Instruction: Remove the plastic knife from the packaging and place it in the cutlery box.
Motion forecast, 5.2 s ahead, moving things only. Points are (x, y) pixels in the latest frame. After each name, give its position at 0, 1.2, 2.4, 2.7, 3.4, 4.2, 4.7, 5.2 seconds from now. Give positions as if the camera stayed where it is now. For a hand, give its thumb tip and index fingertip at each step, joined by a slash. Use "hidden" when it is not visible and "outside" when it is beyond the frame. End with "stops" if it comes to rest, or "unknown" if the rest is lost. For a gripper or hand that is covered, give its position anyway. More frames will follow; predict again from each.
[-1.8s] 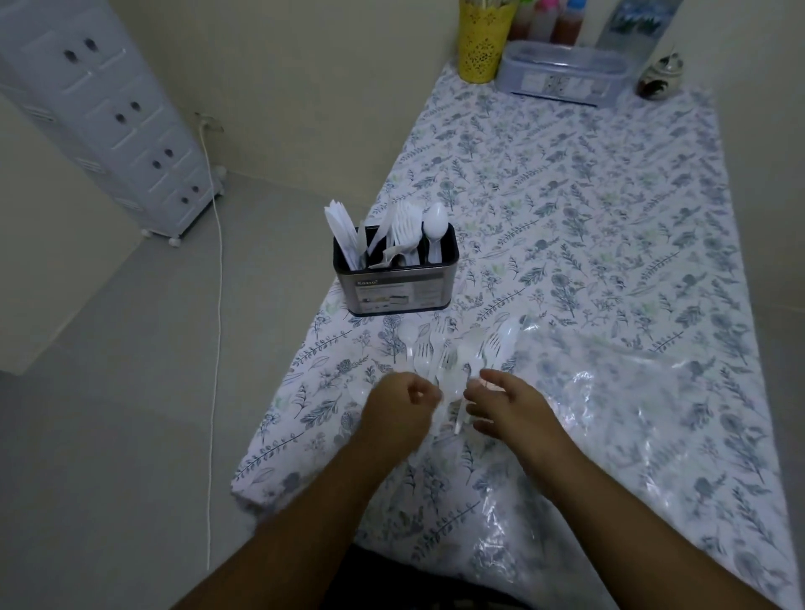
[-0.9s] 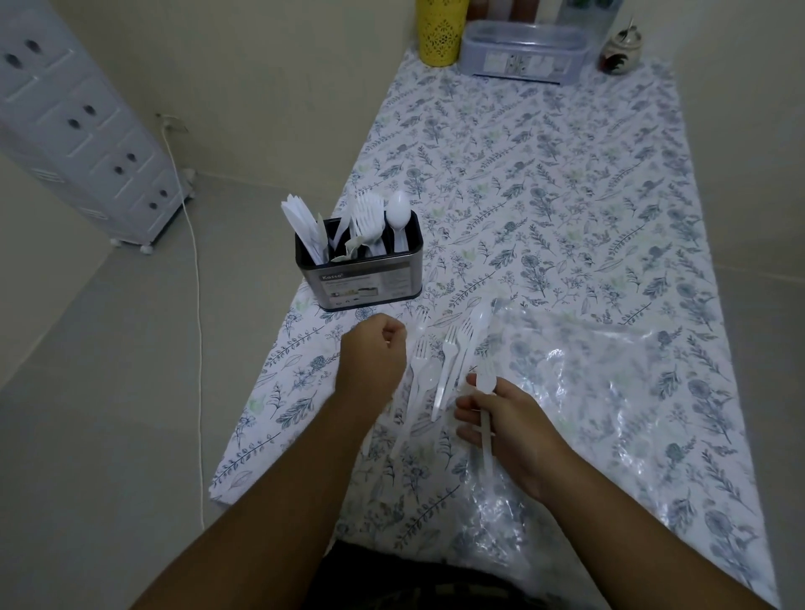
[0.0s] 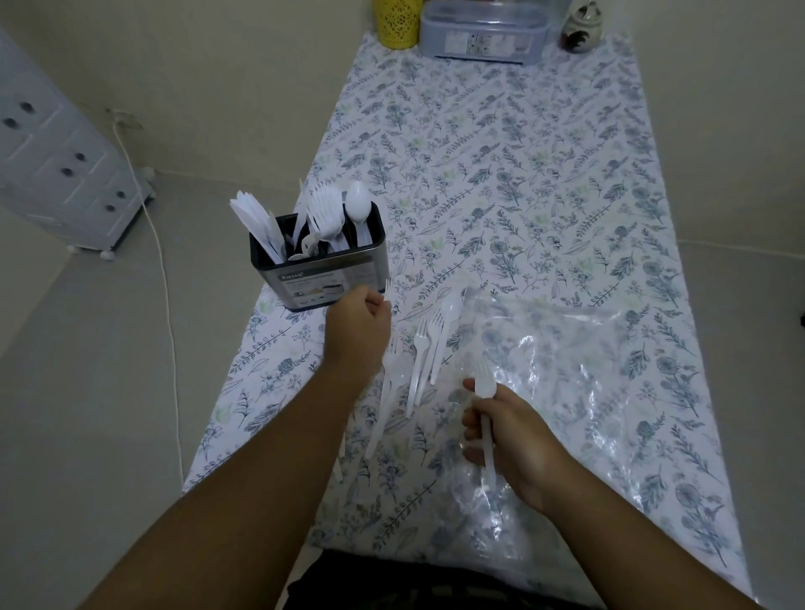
white plastic fork: (487, 418) (476, 431) (504, 428) (508, 429) (458, 429) (459, 420) (464, 420) (457, 429)
white plastic fork: (416, 369) (416, 369) (426, 365) (394, 404) (445, 416) hidden hidden hidden
white plastic fork: (429, 355) (429, 355) (420, 361) (418, 362) (440, 392) (440, 405) (433, 419) (444, 405)
left hand: (385, 303)/(383, 307) (385, 374)/(380, 394) (431, 331)/(422, 333) (418, 322)/(415, 317) (435, 368)/(429, 358) (431, 373)/(424, 368) (414, 361)/(415, 356) (443, 375)/(440, 391)
right hand: (471, 399)/(458, 385) (459, 411)/(444, 408) (482, 410)/(473, 419) (492, 409)/(478, 402) (445, 391)/(436, 402) (448, 396)/(436, 407) (451, 398)/(433, 393) (444, 398)/(437, 418)

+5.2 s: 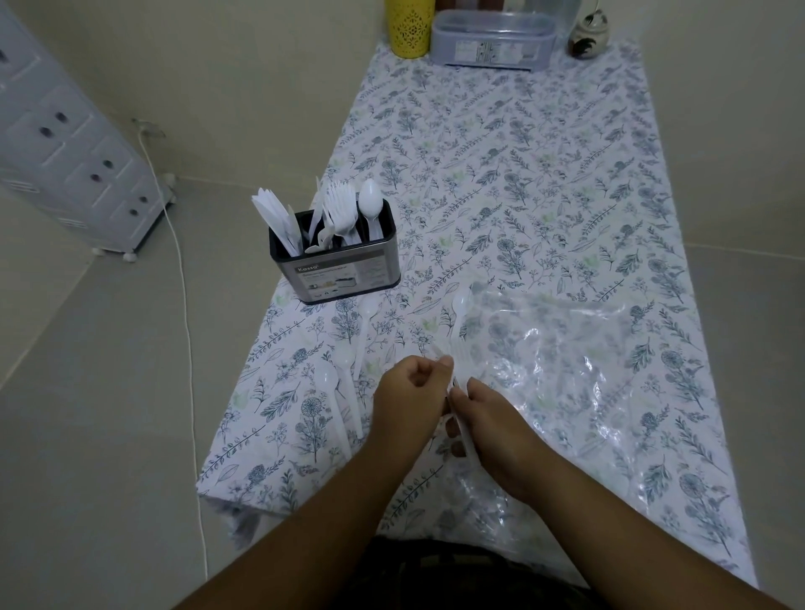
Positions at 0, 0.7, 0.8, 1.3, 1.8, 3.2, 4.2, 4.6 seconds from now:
white plastic fork: (463, 413) (456, 406) (456, 406) (450, 400) (423, 347) (342, 216) stops
white plastic spoon: (335, 402) (335, 402) (335, 402) (335, 402) (335, 402) (335, 402) (327, 389) (324, 384)
left hand: (450, 361)/(447, 376) (452, 383)/(446, 377) (451, 385)/(445, 378) (456, 390)/(443, 376) (426, 366)/(425, 346) (317, 290)/(320, 287) (354, 380)/(336, 386) (345, 396)/(334, 394)
right hand: (451, 383)/(444, 401) (449, 384)/(441, 407) (452, 390)/(439, 408) (451, 401)/(439, 402) (425, 369)/(412, 351) (383, 260)/(379, 249) (417, 404)/(403, 397) (418, 403)/(405, 397)

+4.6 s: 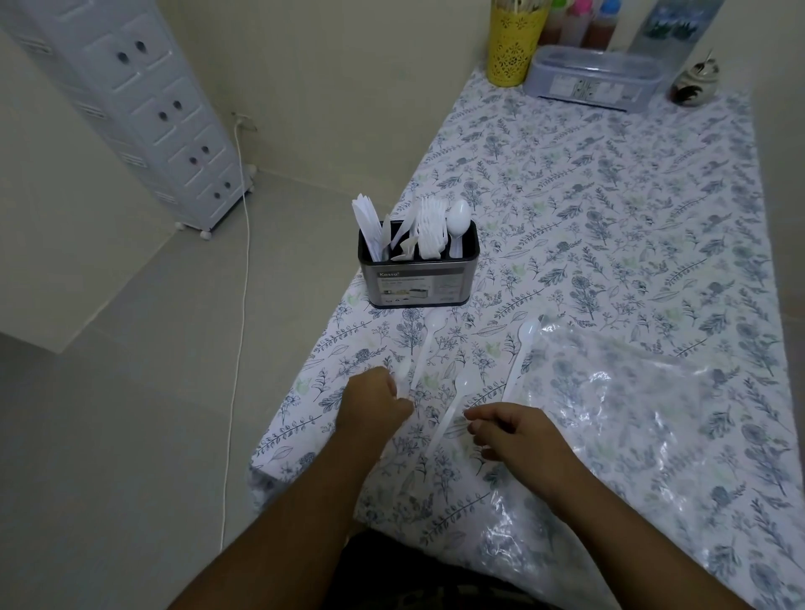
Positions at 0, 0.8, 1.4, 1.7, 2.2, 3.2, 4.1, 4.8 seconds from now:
white plastic spoon: (392, 387) (507, 433) (523, 446) (551, 461) (529, 448) (564, 443) (557, 440) (539, 409)
white plastic spoon: (404, 377) (466, 413) (507, 459) hidden hidden hidden hidden hidden
white plastic spoon: (454, 406) (454, 406) (478, 425) (490, 434) (531, 445) hidden hidden hidden
white plastic spoon: (426, 345) (426, 345) (426, 345) (426, 345) (426, 345) (557, 459) hidden hidden
white plastic spoon: (521, 355) (521, 355) (521, 355) (521, 355) (521, 355) (521, 355) (537, 401) (536, 421)
left hand: (403, 403)/(393, 399) (460, 416)/(464, 412) (507, 456)/(503, 448) (482, 446)/(475, 433) (524, 445)/(523, 443) (541, 457)/(546, 456) (516, 432)/(513, 400) (517, 427)/(535, 410)
right hand: (478, 425)/(466, 416) (501, 424)/(499, 432) (513, 426)/(505, 432) (542, 438)/(533, 432) (522, 422)/(512, 419) (548, 428)/(543, 419) (557, 417)/(544, 404) (537, 399)/(543, 372)

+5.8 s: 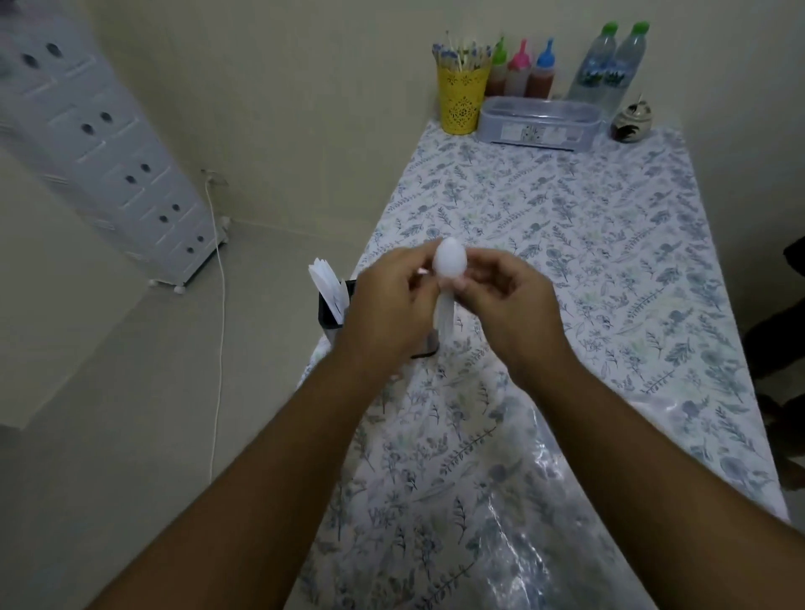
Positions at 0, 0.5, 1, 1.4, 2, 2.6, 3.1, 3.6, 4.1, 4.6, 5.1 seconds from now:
clear plastic bag: (566, 509) (566, 509) (566, 509) (606, 547) (615, 553) (610, 562) (620, 597) (607, 568) (586, 574) outside outside
white plastic spoon: (448, 283) (423, 281) (422, 276) (422, 276) (422, 276) (422, 276) (422, 276) (422, 276) (422, 276) hidden hidden
left hand: (442, 274)/(446, 239) (409, 266)/(410, 264) (541, 513)/(542, 457) (556, 525)/(559, 450) (526, 465)/(491, 435) (484, 433)/(502, 490) (517, 495)/(518, 485) (512, 494)/(499, 488) (491, 472)/(477, 420) outside outside
right hand: (451, 284)/(459, 257) (432, 281)/(437, 262) (619, 515)/(609, 491) (606, 537)/(608, 468) (665, 530)/(686, 512) (764, 546)/(687, 543) (681, 557)/(685, 542) (677, 525)/(705, 536) (672, 577)/(658, 531) outside outside

